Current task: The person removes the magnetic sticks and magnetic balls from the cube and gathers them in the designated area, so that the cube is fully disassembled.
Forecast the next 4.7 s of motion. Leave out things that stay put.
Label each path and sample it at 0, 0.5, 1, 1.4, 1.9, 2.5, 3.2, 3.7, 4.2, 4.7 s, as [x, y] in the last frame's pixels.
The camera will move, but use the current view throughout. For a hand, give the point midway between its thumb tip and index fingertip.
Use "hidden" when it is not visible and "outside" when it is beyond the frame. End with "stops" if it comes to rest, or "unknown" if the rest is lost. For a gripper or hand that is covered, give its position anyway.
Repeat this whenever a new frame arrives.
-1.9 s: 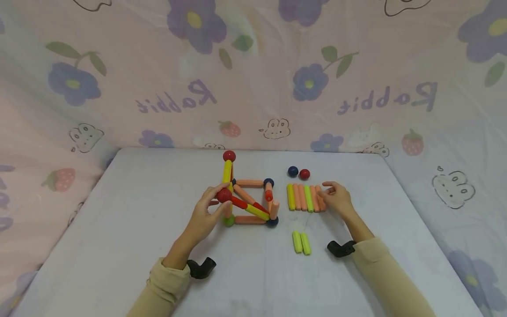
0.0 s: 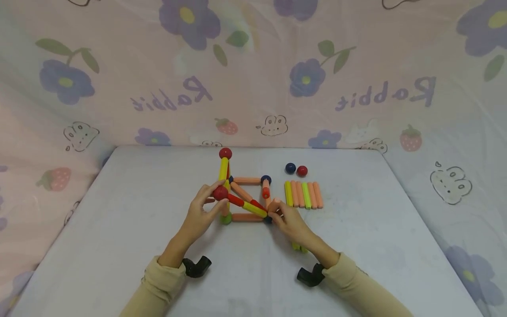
long pink magnetic stick: [273, 208] [278, 202] [289, 205] [317, 199] [330, 194] [325, 194] stops
right hand: [272, 215] [273, 209] [290, 214] [315, 209] [332, 202] [331, 199] [329, 202] [305, 203] [264, 197] [259, 194]

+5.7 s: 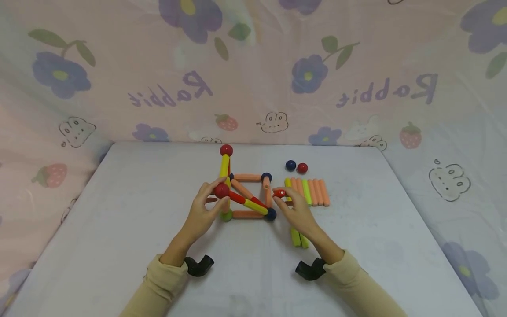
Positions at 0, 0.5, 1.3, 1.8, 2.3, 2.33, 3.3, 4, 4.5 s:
short red magnetic stick: [279, 193] [292, 206] [311, 226] [311, 233] stops
right hand: [275, 194] [290, 207] [312, 225] [312, 232] [310, 220] [309, 218] [269, 179] stops

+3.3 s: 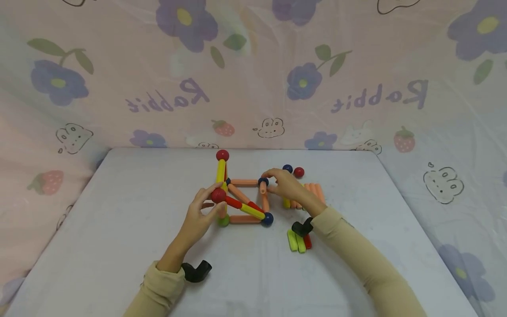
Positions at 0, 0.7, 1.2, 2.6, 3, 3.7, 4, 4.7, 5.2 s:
long pink magnetic stick: [263, 188] [263, 188] [263, 183] [265, 174] [266, 172] [281, 172] [290, 175] [309, 180] [323, 185]
right hand: [266, 184] [264, 187] [264, 185] [267, 179] [267, 176] [280, 177] [289, 181] [311, 189] [326, 193]

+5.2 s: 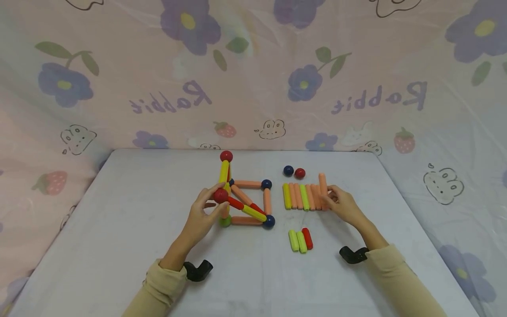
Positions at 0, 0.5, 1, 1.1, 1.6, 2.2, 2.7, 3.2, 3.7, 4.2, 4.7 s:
long pink magnetic stick: [323, 186] [329, 192] [327, 196] stops
red magnetic ball: [221, 195] [221, 196] [220, 196] [221, 196] [221, 196] [220, 195] [220, 195] [220, 195] [220, 195] [223, 200] [230, 202]
long yellow magnetic stick: [224, 173] [224, 173] [224, 173] [224, 173] [224, 173] [224, 173] [224, 173] [224, 173] [223, 173] [221, 178] [219, 184]
left hand: [228, 195] [228, 195] [228, 195] [228, 195] [227, 195] [211, 185] [213, 163] [222, 150] [226, 151] [219, 155] [211, 163]
right hand: [327, 193] [333, 198] [331, 200] [331, 200] [331, 198] [296, 204] [260, 210] [229, 201] [220, 197] [221, 200] [229, 203]

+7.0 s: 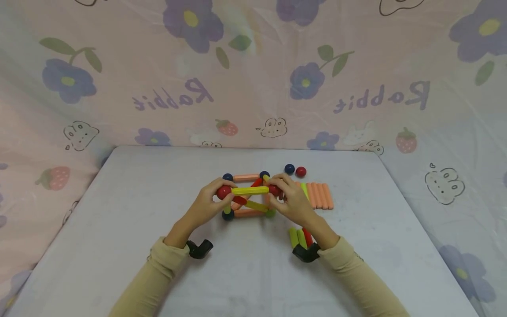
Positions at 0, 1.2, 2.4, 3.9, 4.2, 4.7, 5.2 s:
red magnetic ball: [275, 189] [275, 190] [287, 186] [315, 167] [315, 168] [312, 170] [312, 170]
right hand: [269, 190] [272, 188] [279, 185] [316, 166] stops

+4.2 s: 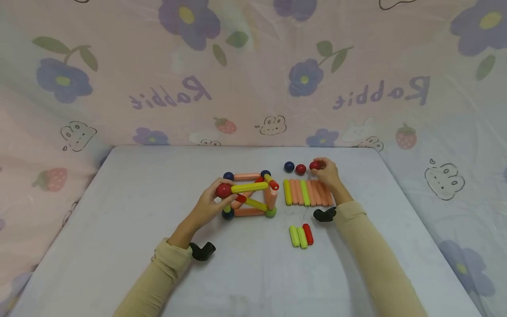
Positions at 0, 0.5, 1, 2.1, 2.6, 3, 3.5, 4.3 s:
long yellow magnetic stick: [250, 187] [250, 187] [250, 187] [248, 187] [247, 189] [240, 191] [237, 190] [283, 184]
right hand: [315, 165] [314, 167] [314, 164] [293, 171] [253, 184] [230, 193] [233, 195] [276, 182]

